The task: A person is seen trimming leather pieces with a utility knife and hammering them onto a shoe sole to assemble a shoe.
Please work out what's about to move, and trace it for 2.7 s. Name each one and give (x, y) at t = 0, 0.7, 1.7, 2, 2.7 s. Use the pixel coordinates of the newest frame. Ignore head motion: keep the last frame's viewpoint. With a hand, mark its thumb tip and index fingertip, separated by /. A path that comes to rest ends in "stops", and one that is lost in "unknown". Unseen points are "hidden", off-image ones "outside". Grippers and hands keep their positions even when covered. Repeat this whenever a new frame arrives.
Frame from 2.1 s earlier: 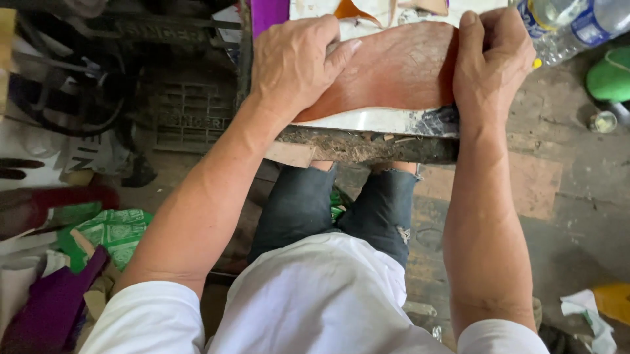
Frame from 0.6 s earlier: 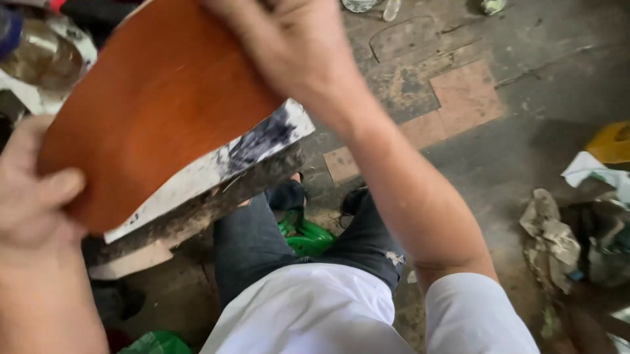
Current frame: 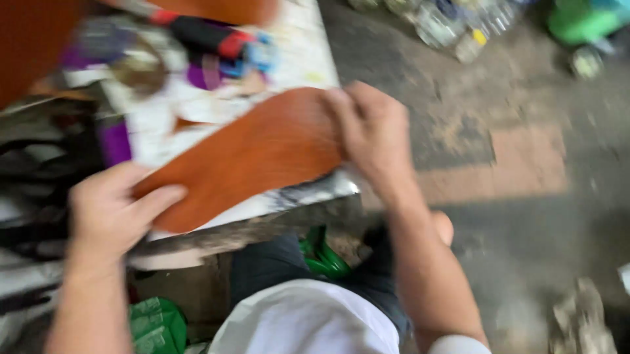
brown leather insole: (251, 157) (257, 149) (245, 133) (253, 141) (249, 155)
left hand: (175, 189)/(163, 179) (208, 190)/(176, 145) (175, 214)/(162, 156) (205, 190)/(162, 188) (154, 199)/(154, 163)
right hand: (328, 95)/(353, 126) (318, 155)/(323, 139) (296, 85)/(304, 72) (305, 89)/(312, 76) (309, 126)/(312, 114)

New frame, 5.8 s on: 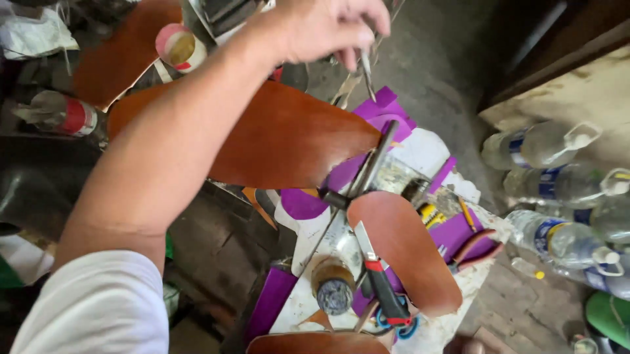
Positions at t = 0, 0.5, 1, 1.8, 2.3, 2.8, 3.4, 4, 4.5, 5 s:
brown leather insole: (317, 345) (317, 345) (317, 345) (317, 345) (317, 345) (317, 345) (317, 345) (317, 345) outside outside
brown leather insole: (404, 251) (404, 251) (404, 251) (404, 251) (404, 251) (404, 251) (404, 251) (408, 246) (441, 331) outside
thin metal punch: (367, 71) (443, 241) hidden hidden outside outside outside hidden hidden outside
iron cobbler's shoe anvil: hidden hidden hidden (417, 226) (436, 331) hidden hidden hidden hidden hidden
left hand: (364, 36)/(381, 36) (468, 235)/(483, 227) outside unknown
right hand: (469, 316)/(439, 337) outside outside (395, 230)/(419, 225) (410, 323)/(412, 331) (370, 345)/(383, 352) (388, 348)/(391, 337) (434, 316)/(459, 306) unknown

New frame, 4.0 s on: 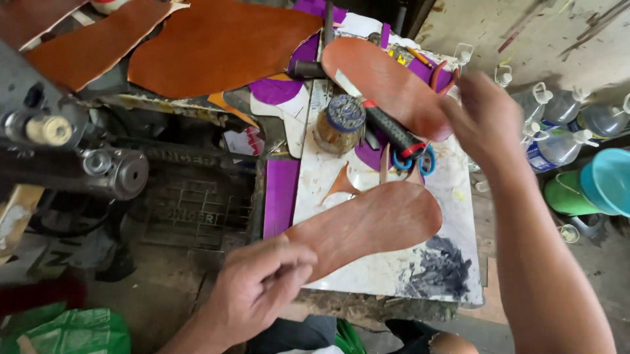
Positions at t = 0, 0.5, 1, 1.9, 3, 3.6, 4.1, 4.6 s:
brown leather insole: (359, 226) (362, 230) (372, 268) (376, 271) (379, 251) stops
brown leather insole: (389, 87) (453, 91) (579, 100) (341, 187) stops
long leather offcut strip: (384, 169) (384, 169) (384, 169) (393, 177) (543, 155) (567, 164) (559, 274) (554, 338)
left hand: (308, 271)/(315, 268) (332, 285)/(322, 236) (325, 296)/(326, 265) (329, 298)/(327, 266) (346, 247)/(356, 233) (400, 269)/(409, 249) outside (378, 295)/(375, 303)

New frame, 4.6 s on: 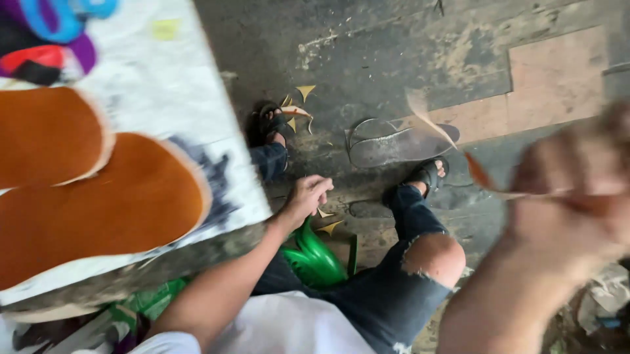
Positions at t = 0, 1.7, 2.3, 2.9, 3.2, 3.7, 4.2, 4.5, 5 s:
thin metal punch: hidden hidden hidden hidden hidden hidden hidden (318, 218) (290, 248)
long leather offcut strip: (487, 182) (447, 146) (438, 186) (430, 193) (353, 187) (387, 186) (376, 194) (360, 176) (334, 207)
short pointed leather offcut: (297, 112) (275, 109) (346, 107) (340, 261) (332, 246) (333, 245) (353, 219) (343, 206) (345, 211)
left hand: (331, 182)/(332, 190) (267, 118)/(266, 116) (346, 126)/(363, 114) (348, 237)/(355, 250) (328, 216)/(341, 229) (332, 213)/(341, 225) (330, 209)/(333, 226) (326, 195)/(342, 190) (306, 225)/(294, 241)
right hand: (624, 163)/(624, 171) (469, 143)/(483, 129) (447, 162)/(437, 159) (494, 143)/(480, 146) (429, 193)/(461, 178) (353, 216)/(357, 195) (368, 201)/(374, 194) (360, 185)/(367, 178) (356, 197)/(364, 190)

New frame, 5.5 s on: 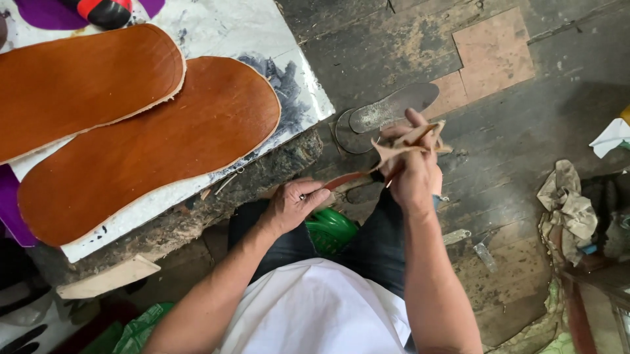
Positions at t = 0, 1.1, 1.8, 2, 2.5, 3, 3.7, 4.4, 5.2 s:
thin metal punch: (303, 198) (315, 81) hidden hidden hidden hidden hidden (168, 345) outside
long leather offcut strip: (362, 177) (359, 38) (385, 133) (379, 112) (373, 114) (375, 115) (381, 106) stops
short pointed leather offcut: (408, 146) (378, 112) (388, 95) stops
left hand: (331, 191)/(334, 186) (340, 64)/(345, 54) (365, 139)/(359, 141) (362, 126)/(357, 123) (360, 126)/(357, 119) (361, 128)/(355, 126) (279, 200)/(288, 215) (181, 352)/(199, 332) outside
right hand: (402, 141)/(409, 110) (381, 111)/(381, 115) (391, 127)/(394, 121) (383, 109)/(390, 104) (380, 114)/(389, 112) (387, 114)/(405, 105) (433, 44)/(436, 38) outside outside

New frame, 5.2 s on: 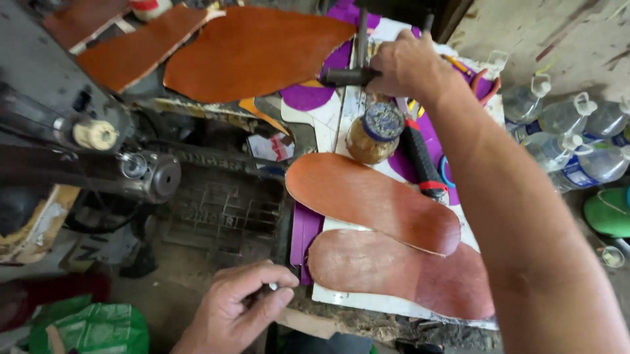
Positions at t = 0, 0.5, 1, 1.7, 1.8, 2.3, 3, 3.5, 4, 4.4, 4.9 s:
brown leather insole: (372, 202) (372, 202) (368, 184) (445, 271) outside (423, 340) (421, 332) (429, 329) (432, 315) (431, 312) (426, 310)
thin metal punch: (270, 288) (316, 256) (404, 319) outside outside hidden hidden hidden (443, 290) (441, 287) (438, 286)
long leather offcut strip: (472, 302) (472, 302) (472, 302) (472, 302) (472, 302) (472, 302) (474, 301) (469, 303) (484, 297) stops
dark metal cobbler's hammer: (352, 77) hidden hidden outside outside outside outside outside (490, 344) (491, 338) (483, 338)
left hand: (293, 292)/(297, 286) (344, 256)/(344, 247) (344, 177)/(296, 162) (400, 323)/(423, 328) outside (492, 321)/(489, 319) (462, 299)/(458, 297) (446, 312)/(453, 308) (446, 296)/(452, 291) (446, 292)/(450, 288) (443, 292)/(446, 287)
right hand: (368, 86)/(382, 73) (546, 155)/(550, 164) unknown

